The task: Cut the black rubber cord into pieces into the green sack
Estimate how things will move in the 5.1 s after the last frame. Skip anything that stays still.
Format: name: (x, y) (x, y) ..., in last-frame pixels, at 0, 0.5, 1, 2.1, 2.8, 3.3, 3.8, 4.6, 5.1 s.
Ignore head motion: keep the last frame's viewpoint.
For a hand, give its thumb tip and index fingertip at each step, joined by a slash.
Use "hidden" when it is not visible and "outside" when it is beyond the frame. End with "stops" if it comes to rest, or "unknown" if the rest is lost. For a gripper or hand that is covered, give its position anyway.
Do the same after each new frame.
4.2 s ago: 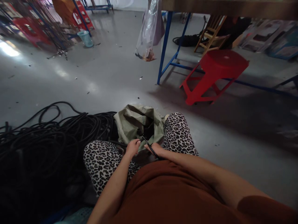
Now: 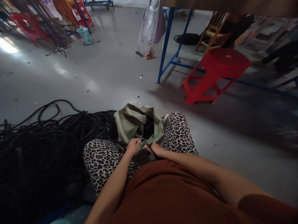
black-handled scissors: (149, 147) (149, 146) (148, 145) (148, 146) (148, 146) (147, 146) (148, 141) (142, 135) (146, 139)
black rubber cord: (139, 141) (138, 138) (138, 138) (138, 139) (138, 138) (138, 139) (131, 136) (121, 126) (128, 130)
left hand: (140, 141)/(142, 143) (139, 138)/(139, 137) (139, 138)/(140, 138) (140, 139)/(141, 140) (140, 140)/(142, 140) (140, 140)/(141, 140) (130, 138)/(130, 133) (115, 129)/(117, 124) (122, 131)/(123, 130)

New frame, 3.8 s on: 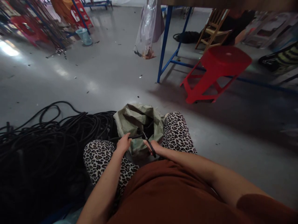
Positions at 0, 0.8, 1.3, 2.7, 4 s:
black-handled scissors: (148, 142) (142, 136) (146, 139) (150, 143) (149, 142)
black rubber cord: (131, 137) (121, 127) (127, 131) (122, 150) (122, 151)
left hand: (130, 139)/(130, 134) (114, 130)/(117, 125) (121, 132)/(122, 131) (136, 142)/(137, 139) (136, 142)/(137, 138)
right hand: (142, 141)/(148, 149) (135, 134)/(138, 141) (140, 138)/(143, 146) (145, 143)/(150, 147) (144, 142)/(146, 149)

